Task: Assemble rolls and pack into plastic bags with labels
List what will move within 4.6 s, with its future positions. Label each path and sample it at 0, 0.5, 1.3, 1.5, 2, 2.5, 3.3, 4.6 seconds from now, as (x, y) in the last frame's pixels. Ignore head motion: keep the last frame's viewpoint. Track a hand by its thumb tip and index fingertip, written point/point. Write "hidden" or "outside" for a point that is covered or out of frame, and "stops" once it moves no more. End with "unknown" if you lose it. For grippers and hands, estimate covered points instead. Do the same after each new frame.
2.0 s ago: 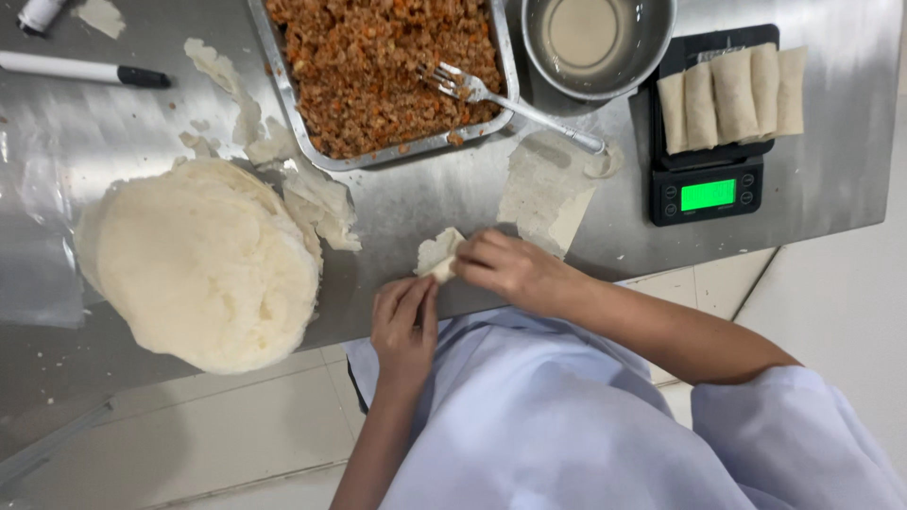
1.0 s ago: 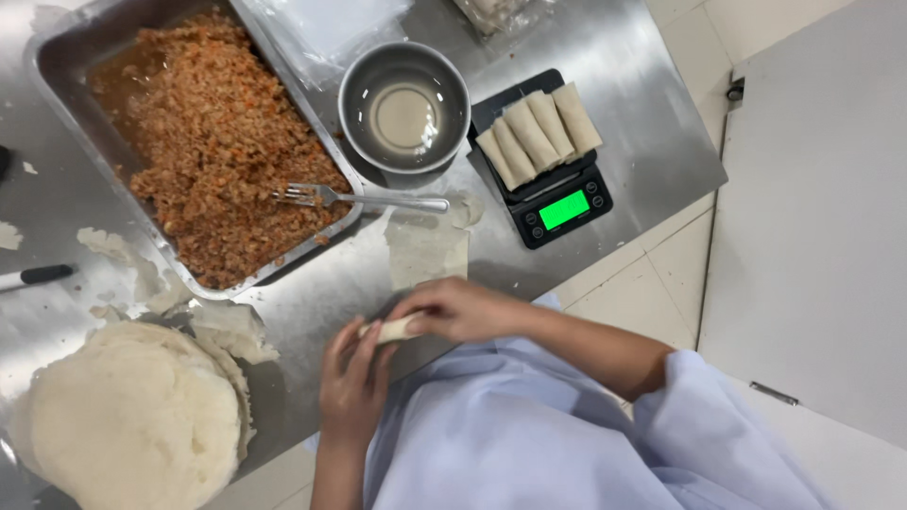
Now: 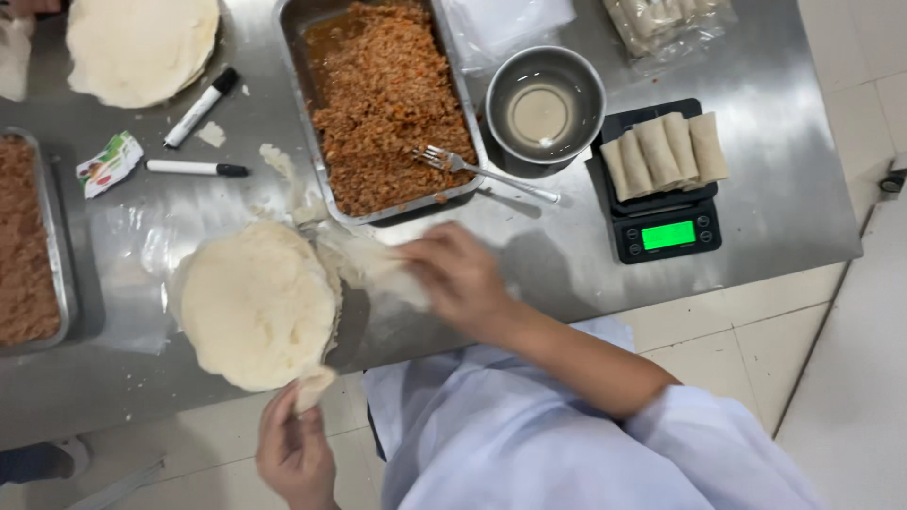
spring roll: (313, 385) (408, 326) (537, 298) stops
spring roll: (615, 170) (600, 204) (534, 274) (528, 279) (531, 290) (537, 287) (530, 289) (530, 290)
spring roll: (635, 163) (635, 163) (635, 163) (635, 163) (635, 163) (615, 212) (546, 276) (542, 277)
spring roll: hidden hidden (656, 172) (656, 172) (656, 172) (656, 172) (621, 184) (577, 257)
spring roll: hidden hidden hidden hidden hidden (631, 167) (631, 167) (566, 237)
left hand: (312, 406)/(302, 390) (393, 350)/(389, 327) (524, 305)/(530, 289) (520, 304)/(516, 283) (521, 305)/(511, 265) (533, 308)/(524, 277) (531, 308)/(515, 257) (530, 310)/(515, 241)
right hand: (410, 272)/(396, 254) (583, 201)/(591, 182) (555, 279)/(543, 269) (550, 280)/(538, 270) (568, 273)/(568, 262) (632, 228)/(629, 208) (565, 242)/(571, 224) (580, 241)/(566, 226)

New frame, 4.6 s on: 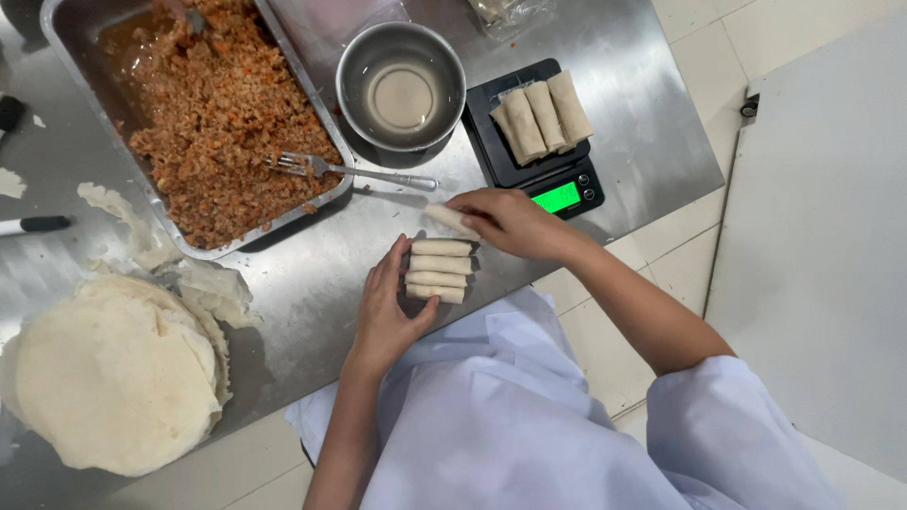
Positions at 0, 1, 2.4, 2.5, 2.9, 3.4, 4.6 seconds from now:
spring roll: (435, 293) (434, 292) (435, 288) (442, 282) (436, 268) stops
spring roll: (524, 125) (507, 146) hidden hidden hidden hidden hidden
clear plastic bag: hidden hidden hidden hidden outside outside (274, 279)
left hand: (435, 302)/(402, 234) (434, 300)/(401, 224) (444, 297)/(440, 209) (458, 281)/(454, 203) outside outside (281, 332)/(240, 322)
right hand: (465, 221)/(449, 208) (527, 168)/(521, 142) (431, 291)/(430, 229) (436, 283)/(439, 218) (418, 269)/(444, 203) stops

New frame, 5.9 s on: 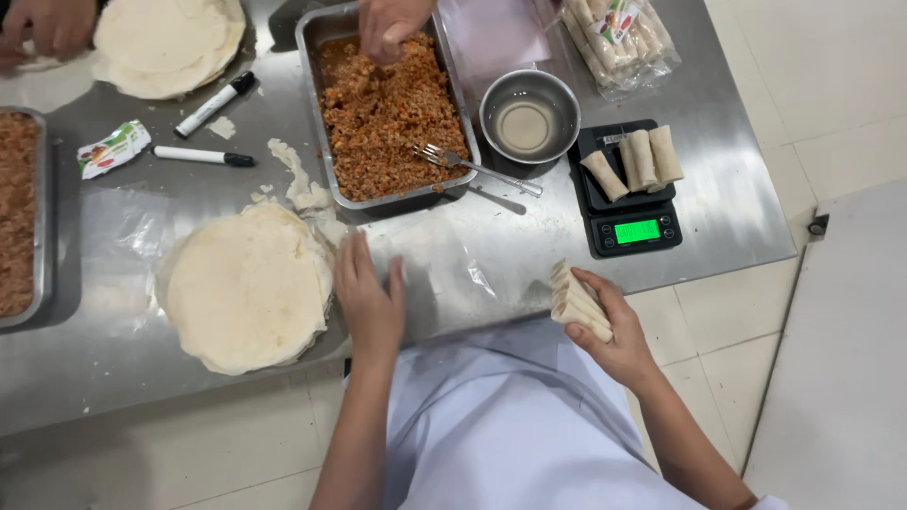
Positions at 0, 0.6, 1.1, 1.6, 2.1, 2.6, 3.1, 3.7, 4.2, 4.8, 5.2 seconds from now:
spring roll: (584, 324) (548, 345) (516, 364) (518, 347) (518, 334) (501, 322) (487, 311) (420, 316) (419, 310) (461, 316) (419, 286)
spring roll: hidden hidden (511, 351) (515, 336) (513, 323) (502, 310) (490, 301) (430, 315) (430, 308) (467, 307) (432, 284)
spring roll: hidden hidden (506, 338) (511, 323) (507, 311) (505, 300) (493, 290) (444, 313) (441, 306) (474, 297) (443, 277)
spring roll: hidden hidden (500, 324) (506, 310) (504, 300) (507, 288) (498, 278) (455, 312) (452, 303) (481, 288) (453, 269)
spring roll: hidden hidden (492, 310) (499, 296) (504, 286) (508, 276) (503, 266) (467, 309) (464, 301) (486, 277) (465, 260)
spring roll: hidden hidden (497, 297) (505, 281) (509, 273) (513, 265) (511, 256) (480, 305) (475, 297) (495, 269) (476, 251)
clear plastic bag: (442, 276) (452, 261) (457, 261) (447, 254) (454, 263) (463, 270) (459, 264) (433, 283) (433, 276) (457, 269) (446, 288)
left hand: (402, 260)/(369, 237) (473, 301)/(471, 287) (469, 305)/(468, 302) (482, 288)/(465, 311) (481, 306)/(477, 299) (469, 322)/(466, 324) (470, 323)/(470, 323) (461, 349)/(423, 315) (474, 333)/(422, 301) (462, 341)/(463, 336) (473, 342)/(455, 328)
right hand: (565, 323)/(575, 268) (575, 280)/(537, 251) (505, 383)/(493, 308) (508, 361)/(499, 297) (509, 347)/(499, 289) (489, 327)/(506, 280) (480, 315)/(511, 272) (492, 305)/(488, 289) (484, 300)/(481, 295) (478, 331)/(485, 303) (495, 315)/(493, 311)

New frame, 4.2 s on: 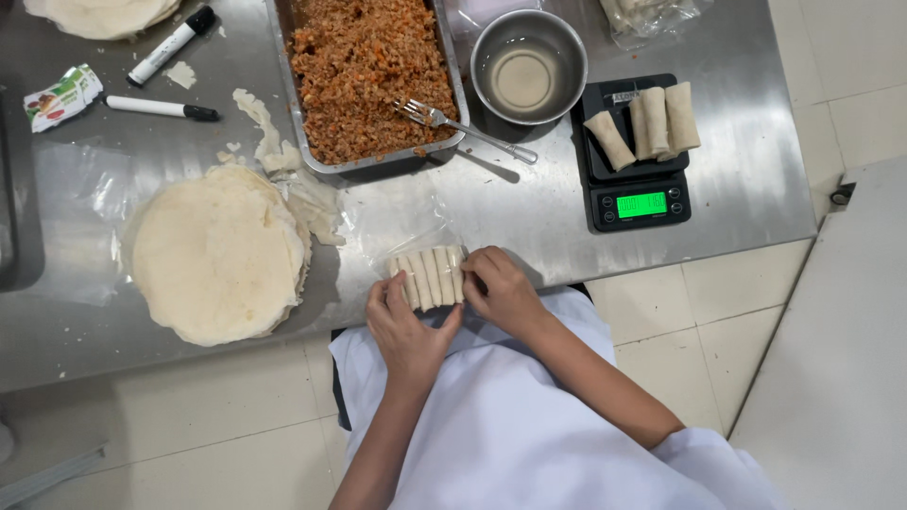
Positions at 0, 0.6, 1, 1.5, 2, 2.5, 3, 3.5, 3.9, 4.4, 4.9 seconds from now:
spring roll: (397, 285) (440, 293) (400, 263) stops
spring roll: (410, 282) (448, 283) (412, 258) stops
spring roll: (421, 280) (455, 272) (423, 250) stops
spring roll: (432, 278) (463, 263) (433, 240) stops
spring roll: (445, 276) (469, 252) (445, 229) stops
spring roll: (456, 273) (478, 244) (448, 215) stops
spring roll: (609, 140) (609, 140) (609, 140) (609, 140) (609, 140) (609, 140) (609, 140) (609, 140) (617, 135) (582, 221) (542, 267)
clear plastic bag: (414, 248) (440, 241) (427, 261) (434, 256) (428, 242) (419, 249) (427, 235) (424, 242) (434, 246) stops
left hand: (457, 308)/(401, 274) (444, 317)/(444, 312) (453, 320)/(434, 305) (438, 325)/(435, 327) (456, 261)/(444, 269) (419, 321)/(422, 324) (450, 258)/(442, 267) (429, 314)/(425, 313) (423, 291)/(437, 269) (568, 221)/(583, 197) (533, 267)/(537, 251)
right hand: (467, 275)/(463, 271) (459, 309)/(468, 279) (479, 292)/(476, 288) (451, 290)/(454, 282) (488, 291)/(474, 283) (421, 272)/(431, 252) (481, 280)/(473, 281) (418, 272)/(427, 250) (597, 180)/(622, 160) (601, 218)/(586, 210) (625, 187)/(630, 171)

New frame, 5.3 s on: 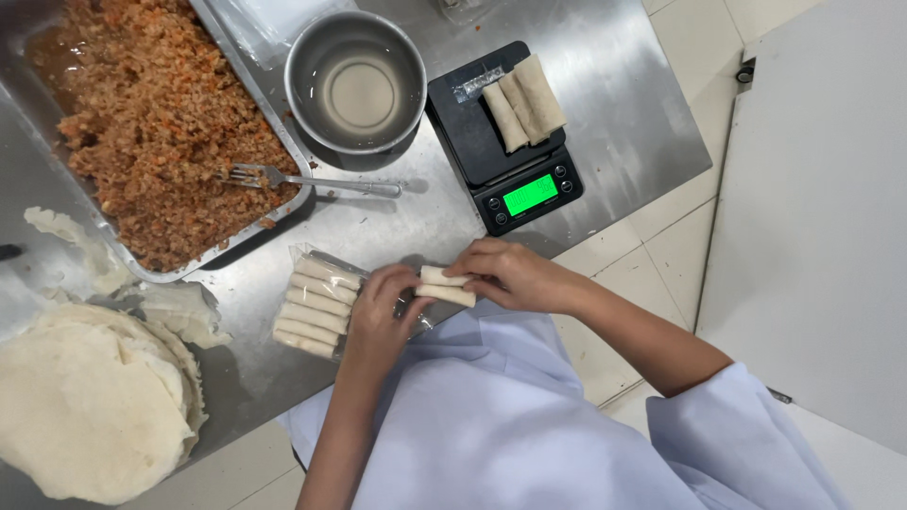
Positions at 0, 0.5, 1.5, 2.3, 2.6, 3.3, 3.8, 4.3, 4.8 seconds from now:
spring roll: (446, 295) (448, 298) (440, 308) stops
spring roll: (445, 276) (454, 281) (444, 293) stops
spring roll: (540, 93) (544, 97) (446, 278) (446, 279) (445, 280) stops
spring roll: (505, 118) (505, 118) (486, 147) (448, 266) (446, 266) (445, 271) stops
spring roll: (522, 108) (522, 108) (522, 108) (519, 106) (495, 144) (449, 254) (449, 252) (445, 254) (439, 258)
spring roll: hidden hidden (538, 97) (538, 97) (538, 97) (538, 97) (493, 192) (442, 229) (436, 242)
left hand: (433, 294)/(422, 276) (445, 307)/(434, 269) (440, 313)/(416, 264) (440, 315)/(411, 252) (440, 315)/(412, 252) (437, 322)/(407, 241) (437, 321)/(404, 240) (435, 321)/(404, 238) (436, 316)/(404, 231)
right hand: (463, 284)/(450, 275) (551, 116)/(554, 95) (496, 170)/(494, 139) (528, 136)/(535, 103) (517, 160)/(510, 137) (545, 148)/(541, 129) (516, 199)/(503, 173) (461, 240)/(444, 211) (457, 253)/(438, 240)

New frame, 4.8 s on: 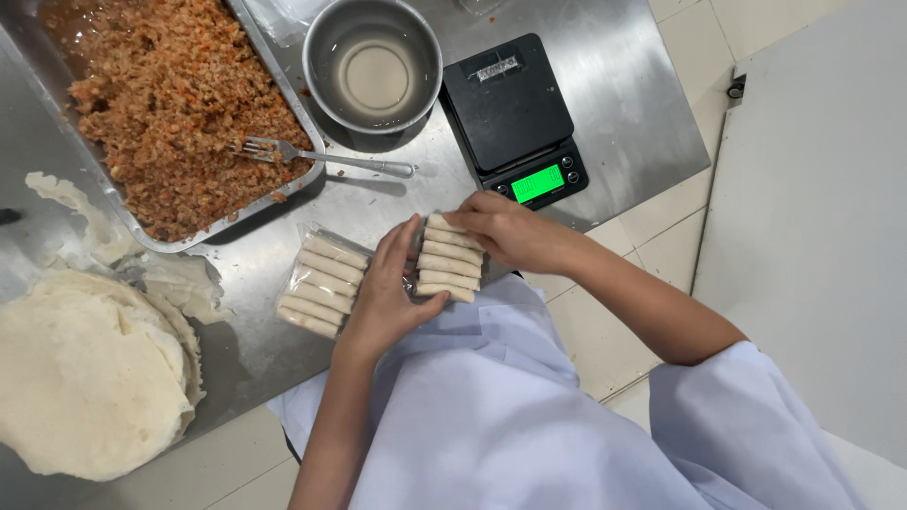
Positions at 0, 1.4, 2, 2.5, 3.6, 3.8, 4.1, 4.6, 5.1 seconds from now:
spring roll: (445, 292) (486, 367) (460, 314) (406, 259) (471, 313) (429, 368) (409, 337) (425, 347) (385, 333)
spring roll: (449, 279) (478, 352) (449, 305) (417, 251) (464, 300) (419, 355) (404, 323) (416, 335) (383, 321)
spring roll: (449, 265) (469, 338) (438, 298) (429, 243) (460, 289) (411, 343) (402, 310) (409, 323) (384, 308)
spring roll: (452, 252) (455, 326) (446, 274) (439, 235) (456, 276) (403, 330) (397, 296) (401, 312) (385, 294)
spring roll: (452, 238) (438, 325) (442, 270) (444, 230) (444, 269) (390, 322) (393, 287) (392, 303) (380, 284)
spring roll: (449, 222) (426, 329) (437, 267) (445, 223) (430, 263) (381, 317) (389, 283) (383, 296) (377, 275)
left hand: (444, 300)/(415, 214) (376, 340)/(360, 322) (398, 281)/(404, 248) (405, 310)/(404, 268) (380, 318)/(364, 323) (368, 321)/(358, 330) (377, 347)/(370, 347) (382, 353)/(376, 352) (382, 344)/(379, 344)
right hand: (465, 239)/(447, 226) (472, 387)/(444, 310) (451, 326)/(419, 279) (426, 285)/(457, 215) (462, 327)/(451, 251) (421, 380)/(395, 312) (404, 343)/(401, 289) (415, 357)/(401, 303) (388, 335)/(392, 281)

